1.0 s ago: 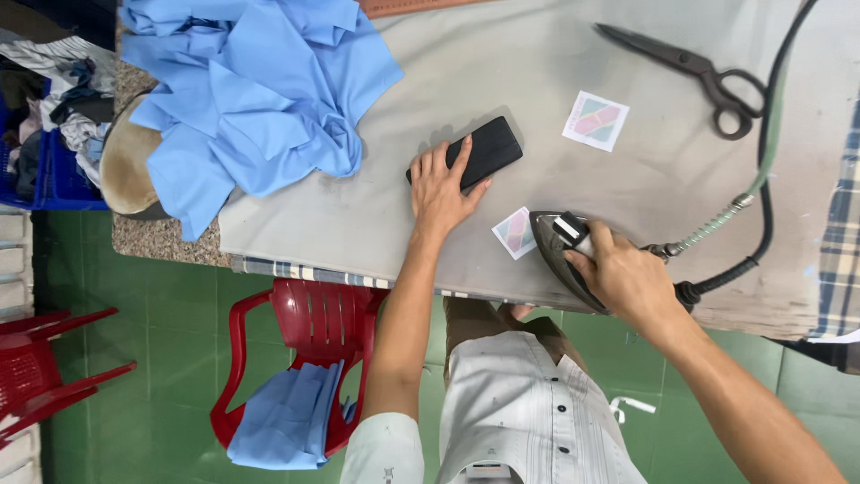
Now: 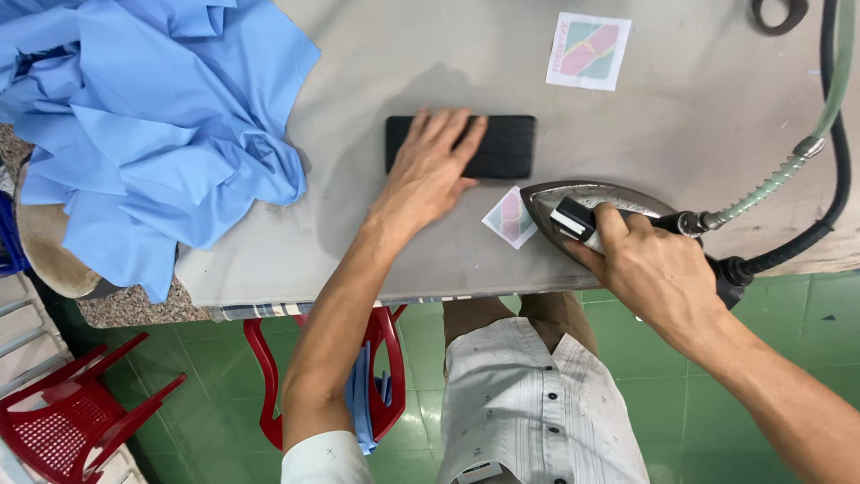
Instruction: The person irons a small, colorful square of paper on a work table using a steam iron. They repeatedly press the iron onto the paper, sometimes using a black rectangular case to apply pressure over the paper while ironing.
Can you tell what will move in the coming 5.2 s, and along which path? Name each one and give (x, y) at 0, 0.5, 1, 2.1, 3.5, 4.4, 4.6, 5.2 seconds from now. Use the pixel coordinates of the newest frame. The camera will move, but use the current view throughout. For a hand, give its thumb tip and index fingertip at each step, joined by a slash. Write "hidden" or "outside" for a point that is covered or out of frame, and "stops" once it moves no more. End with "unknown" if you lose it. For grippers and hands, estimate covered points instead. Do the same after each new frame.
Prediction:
steam iron: (621, 231) (638, 243) (659, 251) (683, 187) (677, 183) (674, 185) (675, 181) (732, 161)
black rectangular case: (461, 147) (489, 149) (508, 159) (525, 179) (537, 185) (511, 161) (525, 178) (414, 80)
colorful paper square with white border: (589, 51) (589, 51) (589, 51) (574, 14) (562, 11) stops
left hand: (472, 184)/(481, 117) (466, 170)/(521, 132) (493, 178)/(542, 146) (580, 91)/(591, 23) (530, 224)/(590, 206) (510, 205)/(567, 185) (521, 210)/(579, 196) (523, 227)/(542, 195)
right hand: (569, 246)/(616, 224) (586, 262)/(623, 220) (609, 275)/(644, 232) (706, 236)/(749, 166) (647, 159)/(693, 124) (649, 160)/(692, 143) (651, 156)/(697, 131) (739, 154)/(806, 114)

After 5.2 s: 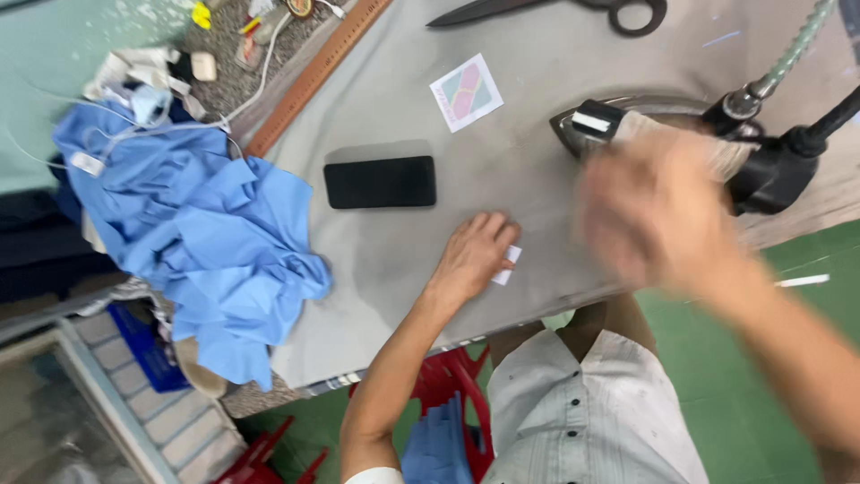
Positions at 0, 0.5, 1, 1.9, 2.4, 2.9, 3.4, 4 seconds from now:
steam iron: (679, 151) (679, 151) (679, 151) (679, 151) (679, 151) (679, 151) (655, 181) (631, 248)
small folded colorful paper square: (505, 265) (506, 266) (487, 274) (497, 251) (490, 241) (498, 248) stops
left hand: (509, 264)/(511, 233) (495, 254)/(491, 248) (485, 261)/(487, 255) (486, 232)/(487, 236) (507, 271)/(506, 245) (518, 282)/(504, 241) (522, 289)/(503, 242) (527, 286)/(508, 240)
right hand: (587, 177)/(611, 136) (602, 266)/(603, 234) (503, 271)/(492, 259) (523, 239)/(519, 242) (528, 255)/(515, 246) (602, 219)/(577, 203) (620, 190)/(628, 138) (582, 282)/(595, 233)

